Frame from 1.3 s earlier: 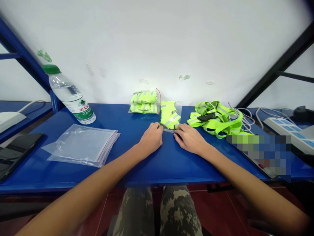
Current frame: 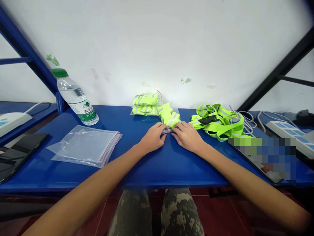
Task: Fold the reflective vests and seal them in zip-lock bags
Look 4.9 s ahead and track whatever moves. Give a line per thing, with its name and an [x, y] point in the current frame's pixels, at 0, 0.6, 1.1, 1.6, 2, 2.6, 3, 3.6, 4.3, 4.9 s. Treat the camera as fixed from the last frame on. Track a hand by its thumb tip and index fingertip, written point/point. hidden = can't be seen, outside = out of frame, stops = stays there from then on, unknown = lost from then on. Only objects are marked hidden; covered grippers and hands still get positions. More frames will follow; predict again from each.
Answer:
zip-lock bag with folded reflective vest: [169, 117] [180, 122] [171, 126] [166, 126] [164, 126] [169, 127] [168, 131] [166, 131] [158, 129] [170, 122]
stack of empty clear zip-lock bags: [87, 146] [87, 146] [87, 146] [87, 146] [87, 146] [87, 146] [87, 146] [87, 146] [82, 147] [122, 137]
left hand: [164, 134]/[169, 130] [180, 120]/[184, 114] [177, 110]/[174, 114] [173, 110]/[165, 110] [172, 114]/[167, 105] [176, 115]/[164, 110] [175, 119]/[164, 125] [171, 116]/[161, 123] [138, 122]/[136, 112] [166, 108]/[161, 105]
right hand: [172, 134]/[172, 131] [186, 122]/[184, 122] [186, 121]/[186, 116] [179, 123]/[184, 131] [180, 122]/[185, 131] [183, 119]/[186, 126] [180, 121]/[184, 128] [179, 123]/[184, 132] [173, 125]/[180, 135] [183, 120]/[187, 127]

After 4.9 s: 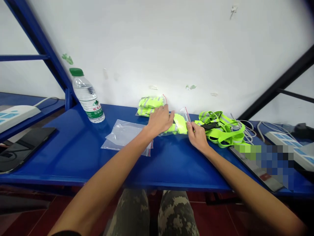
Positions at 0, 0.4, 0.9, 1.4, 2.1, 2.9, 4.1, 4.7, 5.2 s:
zip-lock bag with folded reflective vest: [175, 125] [176, 128] [179, 126] [180, 128] [179, 129] [176, 113] [179, 112] stops
neon reflective strap vest: [221, 130] [221, 130] [221, 130] [221, 130] [221, 130] [221, 130] [217, 130] [195, 130] [187, 124]
left hand: [172, 111]/[167, 108] [182, 116]/[175, 119] [183, 114]/[173, 118] [181, 116]/[174, 124] [177, 117]/[173, 124] [176, 119]/[176, 117] [181, 126]/[182, 122] [172, 123]/[179, 118] [160, 111]/[167, 104]
right hand: [188, 124]/[191, 131] [187, 123]/[190, 130] [190, 122]/[192, 129] [182, 120]/[182, 126] [181, 122]/[181, 129] [179, 119]/[181, 115] [209, 131]/[198, 125] [180, 126]/[180, 123] [187, 123]/[189, 118]

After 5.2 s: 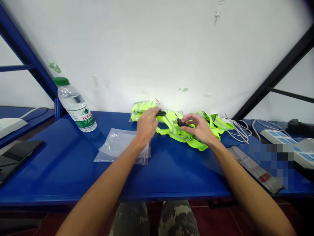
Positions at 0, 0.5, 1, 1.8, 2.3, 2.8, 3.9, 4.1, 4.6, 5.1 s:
neon reflective strap vest: [181, 130] [171, 131] [186, 144] [187, 144] [189, 149] stops
neon reflective strap vest: [217, 123] [217, 123] [208, 122] [197, 115] [166, 118] stops
left hand: [153, 117]/[160, 110] [122, 98]/[115, 83] [178, 138]/[182, 129] [176, 137]/[181, 130] [164, 117]/[164, 116] [161, 114]/[161, 112] unknown
right hand: [181, 128]/[183, 122] [199, 104]/[204, 105] [196, 125]/[197, 119] [203, 113]/[202, 108] [172, 130]/[170, 127] [181, 119]/[176, 113] [183, 122]/[178, 114] [181, 123]/[178, 115] [180, 124]/[178, 116] [185, 123]/[181, 113]

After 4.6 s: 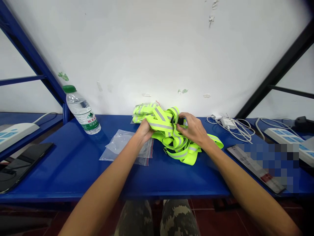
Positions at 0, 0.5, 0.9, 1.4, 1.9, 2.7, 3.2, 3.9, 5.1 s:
neon reflective strap vest: [185, 149] [185, 149] [185, 149] [185, 149] [185, 149] [185, 149] [198, 138] [204, 149] [204, 149]
left hand: [159, 114]/[162, 114] [156, 112]/[155, 111] [141, 109]/[141, 110] [126, 110]/[117, 108] [146, 111]/[137, 104] [112, 103]/[111, 106] [144, 110]/[139, 108] [165, 125]/[164, 123] [158, 102]/[156, 97]
right hand: [179, 124]/[177, 117] [184, 123]/[180, 113] [200, 112]/[202, 107] [254, 107]/[265, 107] [201, 101]/[208, 91] [181, 123]/[185, 122] [191, 102]/[192, 102] [173, 130]/[172, 129] [168, 113]/[167, 94]

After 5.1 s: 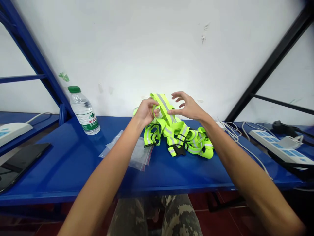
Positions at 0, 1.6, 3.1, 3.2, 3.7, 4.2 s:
neon reflective strap vest: [166, 125] [177, 124] [167, 127] [169, 125] [176, 125] [171, 126]
left hand: [161, 105]/[158, 100] [152, 127]/[148, 117] [140, 108]/[147, 113] [137, 107]/[146, 111] [158, 118]/[153, 115] [152, 116]/[150, 118]
right hand: [168, 115]/[168, 98] [201, 82]/[199, 78] [170, 116]/[171, 115] [175, 106]/[178, 106] [201, 81]/[204, 79] [178, 100]/[179, 103]

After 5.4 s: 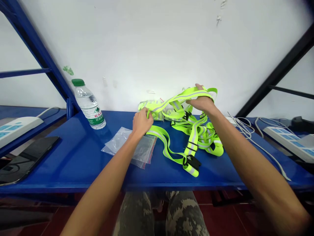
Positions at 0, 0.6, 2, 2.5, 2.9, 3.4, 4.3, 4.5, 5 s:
neon reflective strap vest: [179, 117] [176, 125] [171, 118] [172, 113] [176, 111] [168, 122] [180, 110] [172, 119] [170, 122]
left hand: [153, 115]/[151, 115] [153, 106]/[149, 106] [152, 110]/[150, 104] [140, 109]/[137, 105] [170, 119]/[172, 114] [163, 108]/[168, 109] [154, 105]/[158, 107] [158, 110]/[154, 103] [156, 109]/[150, 104]
right hand: [185, 102]/[192, 86] [155, 126]/[158, 125] [182, 99]/[178, 90] [197, 104]/[201, 98] [177, 88]/[181, 87] [181, 126]/[177, 117] [210, 80]/[215, 82] [185, 100]/[188, 93] [193, 125]/[190, 120]

